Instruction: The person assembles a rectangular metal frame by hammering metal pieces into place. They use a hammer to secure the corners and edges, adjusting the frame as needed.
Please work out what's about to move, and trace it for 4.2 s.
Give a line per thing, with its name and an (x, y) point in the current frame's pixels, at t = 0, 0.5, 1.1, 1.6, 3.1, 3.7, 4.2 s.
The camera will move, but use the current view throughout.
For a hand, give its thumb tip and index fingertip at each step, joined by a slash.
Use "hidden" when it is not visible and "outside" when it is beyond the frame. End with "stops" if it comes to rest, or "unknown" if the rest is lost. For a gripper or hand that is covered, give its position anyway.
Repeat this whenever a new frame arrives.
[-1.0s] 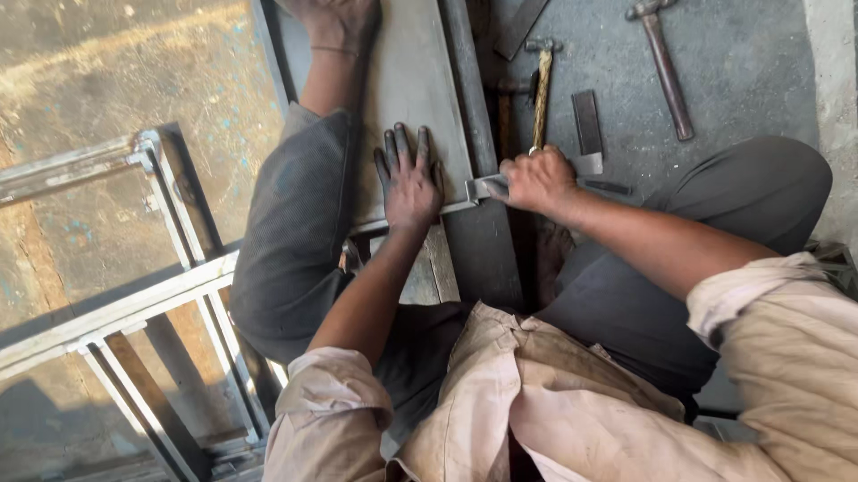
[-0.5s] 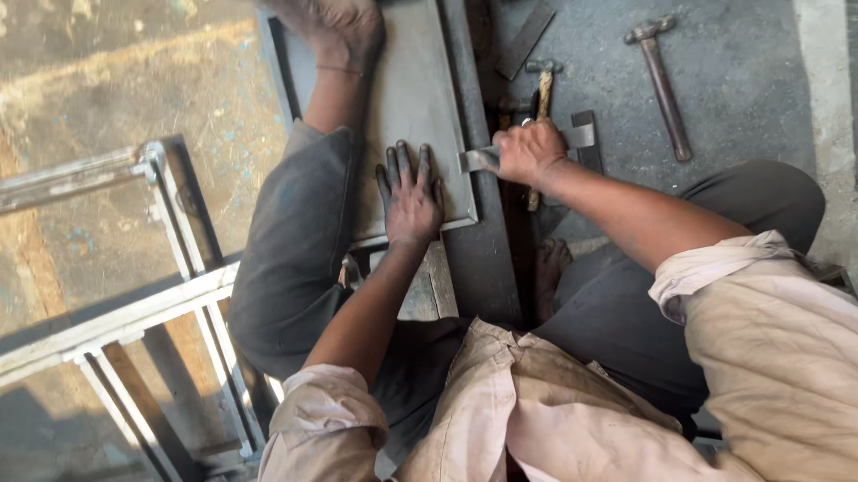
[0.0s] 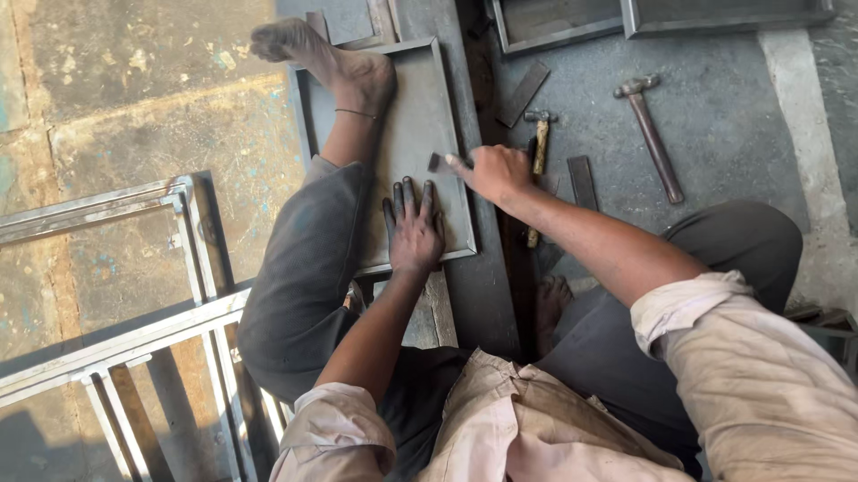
flat metal bar tool: (485, 171) (570, 182) (573, 209) stops
hammer with yellow wooden handle: (539, 171) (539, 171) (480, 133) (418, 257) (533, 218) (483, 234) (514, 163)
left hand: (435, 202)/(425, 167) (437, 208)/(424, 175) (448, 216)/(434, 181) (449, 235)/(438, 197) (378, 189)/(373, 164) (380, 199)/(377, 178) (401, 191)/(397, 171)
right hand: (457, 150)/(488, 161) (529, 176)/(553, 158) (479, 182)/(493, 132) (414, 258)/(398, 222) (522, 226)/(492, 207) (484, 240)/(445, 234) (528, 185)/(526, 149)

